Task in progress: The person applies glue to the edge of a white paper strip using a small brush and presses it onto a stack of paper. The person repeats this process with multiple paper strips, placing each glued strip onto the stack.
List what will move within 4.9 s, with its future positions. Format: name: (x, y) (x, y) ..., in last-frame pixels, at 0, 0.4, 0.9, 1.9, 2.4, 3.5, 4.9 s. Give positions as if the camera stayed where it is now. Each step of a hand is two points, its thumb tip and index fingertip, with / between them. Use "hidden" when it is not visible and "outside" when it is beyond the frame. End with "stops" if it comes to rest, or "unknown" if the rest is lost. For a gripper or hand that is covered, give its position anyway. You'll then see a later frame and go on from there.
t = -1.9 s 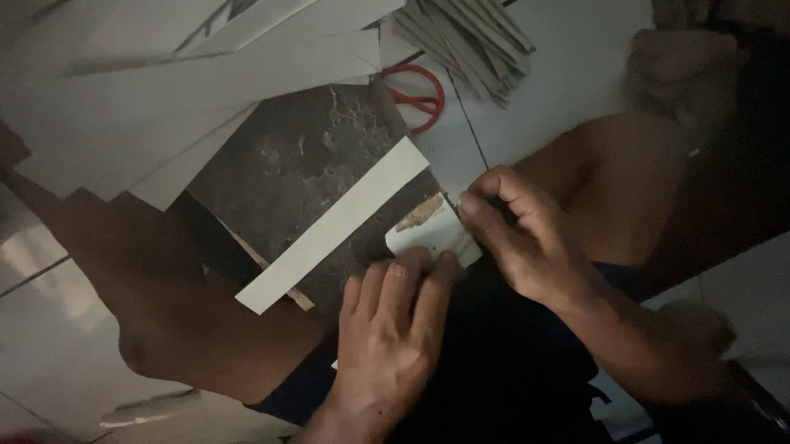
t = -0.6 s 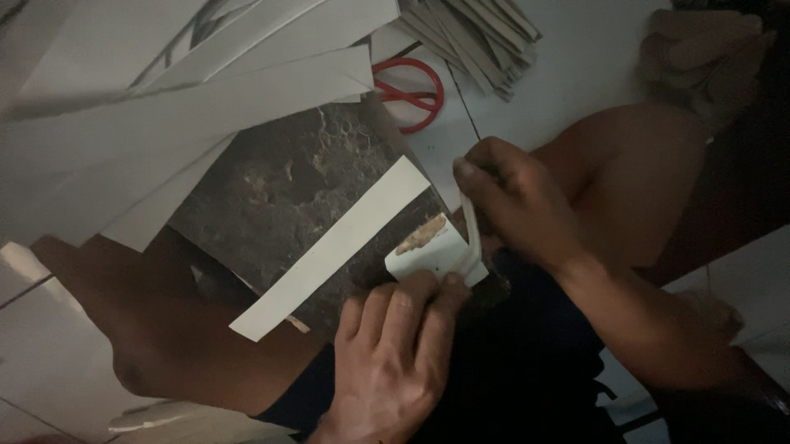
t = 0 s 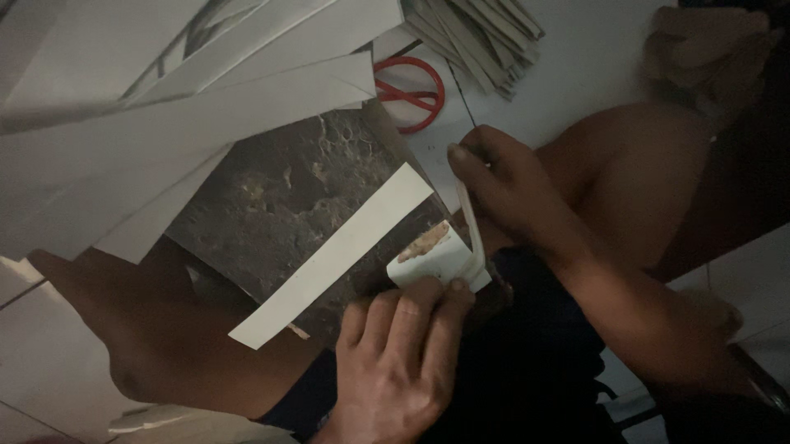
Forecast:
white paper strip: (474, 241) (471, 230) (466, 218) (469, 205) (592, 38) hidden hidden
white paper strip: (331, 254) (331, 254) (331, 254) (331, 254) (331, 254) (365, 328) (394, 332)
left hand: (448, 317)/(455, 283) (448, 313)/(455, 279) (458, 317)/(463, 282) (481, 302)/(485, 276) (432, 308)/(433, 282) (447, 339)/(441, 302) (433, 324)/(427, 307)
right hand: (455, 155)/(458, 170) (445, 145)/(450, 157) (443, 141)/(448, 153) (459, 115)/(462, 125) (654, 39)/(664, 30) (482, 284)/(464, 272) (451, 242)/(448, 252)

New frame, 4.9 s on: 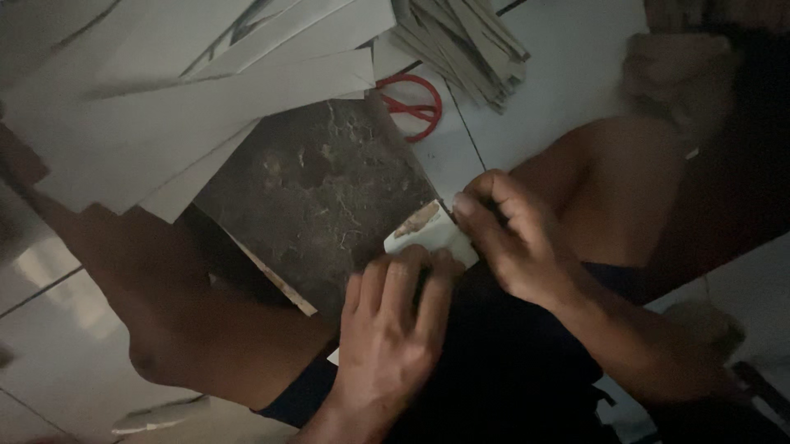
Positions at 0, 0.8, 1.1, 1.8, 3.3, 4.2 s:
white paper strip: (407, 294) (467, 239) (467, 232) (468, 217) (369, 291) (366, 301)
left hand: (445, 278)/(439, 259) (442, 291)/(445, 258) (446, 295)/(447, 265) (464, 290)/(461, 260) (437, 304)/(434, 259) (422, 304)/(438, 272)
right hand: (461, 204)/(458, 217) (466, 164)/(465, 170) (465, 151)/(468, 167) (466, 140)/(471, 153) (470, 262)/(459, 242) (470, 266)/(464, 259)

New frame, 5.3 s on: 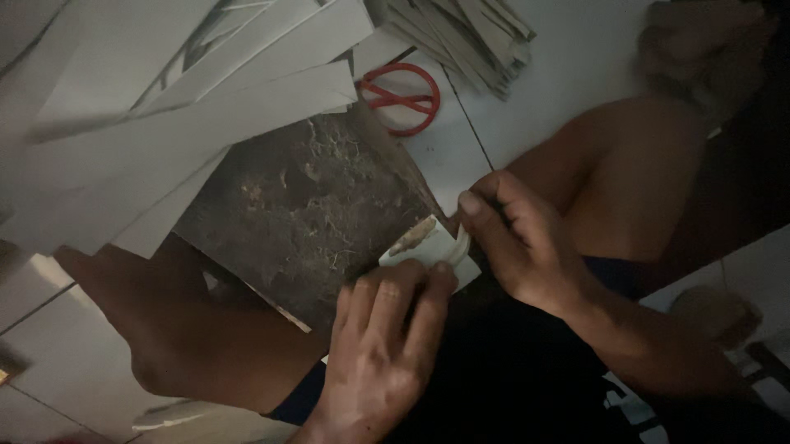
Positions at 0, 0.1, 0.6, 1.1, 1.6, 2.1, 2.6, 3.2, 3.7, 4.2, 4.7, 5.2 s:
white paper strip: (447, 261) (449, 260) (459, 254) (464, 244) (462, 225) (461, 211) (460, 203) (628, 11) (501, 31) hidden hidden hidden
white paper strip: hidden hidden hidden hidden hidden hidden hidden hidden hidden (214, 208) (383, 325) (354, 329)
left hand: (431, 297)/(443, 264) (432, 303)/(442, 264) (433, 301)/(443, 267) (438, 300)/(444, 265) (436, 300)/(445, 264) (446, 300)/(451, 265) (457, 297)/(460, 264) (464, 298)/(478, 276) (392, 282)/(392, 255) (238, 231)/(251, 191) (400, 354)/(406, 320) (424, 327)/(416, 294)
right hand: (468, 206)/(461, 221) (469, 205)/(465, 222) (467, 183)/(466, 199) (463, 165)/(461, 179) (459, 149)/(461, 166) (458, 139)/(461, 156) (462, 132)/(467, 148) (665, 43)/(661, 37) (556, 74)/(558, 68) (571, 93)/(567, 91) (494, 257)/(477, 242) (478, 272)/(448, 265)

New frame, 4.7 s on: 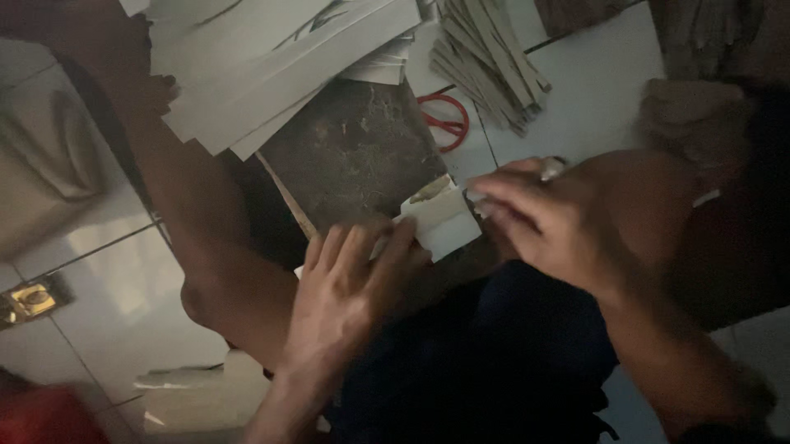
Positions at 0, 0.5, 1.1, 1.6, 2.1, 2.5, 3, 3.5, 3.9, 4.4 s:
white paper strip: (395, 232) (368, 245) (363, 251) (395, 260) (405, 259) (440, 235) (461, 229) (470, 211) (475, 200) (483, 190)
left hand: (404, 267)/(416, 223) (427, 247)/(426, 209) (414, 258)/(422, 222) (431, 253)/(438, 219) (428, 256)/(433, 231) (430, 258)/(432, 237) (436, 262)/(438, 240) (437, 267)/(444, 241) (445, 263)/(449, 240) (458, 253)/(459, 229)
right hand: (491, 207)/(478, 187) (476, 214)/(454, 199) (463, 223)/(453, 211) (474, 196)/(468, 194) (461, 194)/(457, 204) (467, 184)/(467, 197) (473, 162)/(474, 178) (476, 145)/(476, 159) (483, 144)/(486, 158) (506, 135)/(508, 144)

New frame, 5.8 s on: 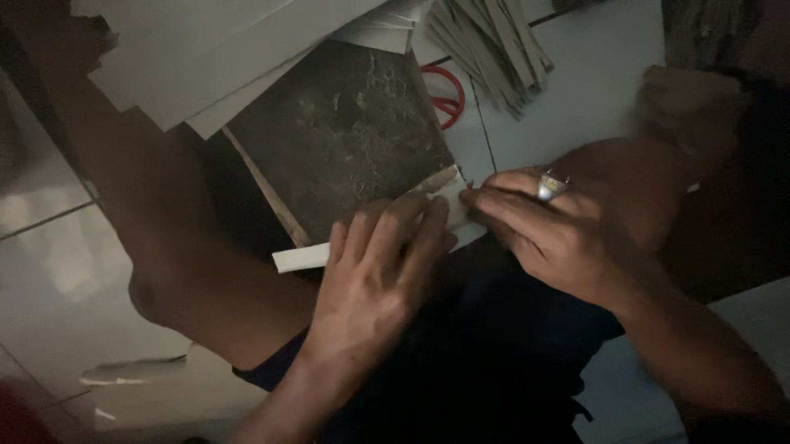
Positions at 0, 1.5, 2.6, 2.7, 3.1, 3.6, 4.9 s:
white paper strip: (370, 234) (403, 258) (465, 227) (466, 228) (470, 224) (473, 215) (466, 199)
left hand: (444, 249)/(437, 203) (440, 248)/(455, 219) (440, 260)/(451, 231) (441, 260)/(450, 232) (441, 261)/(450, 234) (445, 256)/(454, 236) (460, 254)/(469, 229)
right hand: (488, 214)/(473, 192) (469, 187)/(465, 199) (477, 171)/(474, 186) (476, 167)/(476, 183) (477, 155)/(476, 169) (475, 149)/(471, 166) (462, 139)/(464, 155)

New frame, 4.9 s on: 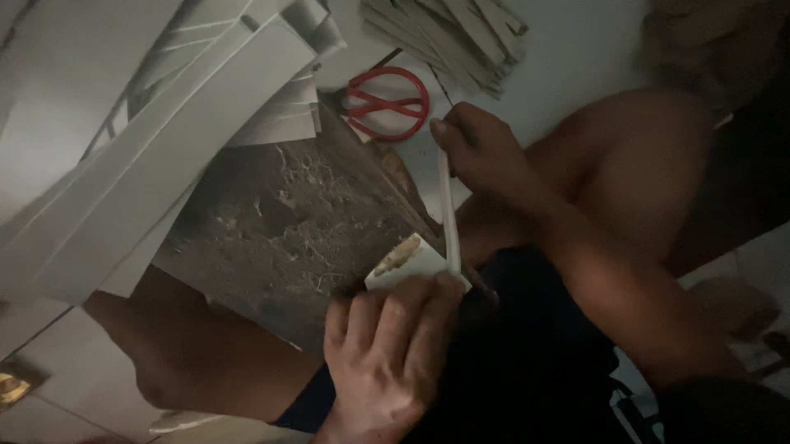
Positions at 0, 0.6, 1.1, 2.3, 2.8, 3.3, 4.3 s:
white paper strip: (448, 210) (539, 34) (496, 2) hidden hidden hidden hidden
white paper strip: hidden hidden hidden (200, 220) (366, 303) (360, 327) (324, 341)
left hand: (440, 303)/(443, 275) (450, 314)/(454, 287) (458, 304)/(465, 288) (267, 268)/(218, 243) (344, 356)/(374, 303) (327, 354)/(344, 310) (391, 337)/(388, 310)
right hand: (436, 124)/(446, 138) (637, 9)/(619, 11) (548, 42)/(547, 30) (549, 61)/(542, 60) (520, 161)/(512, 141) (453, 274)/(429, 258) (446, 275)/(427, 274)

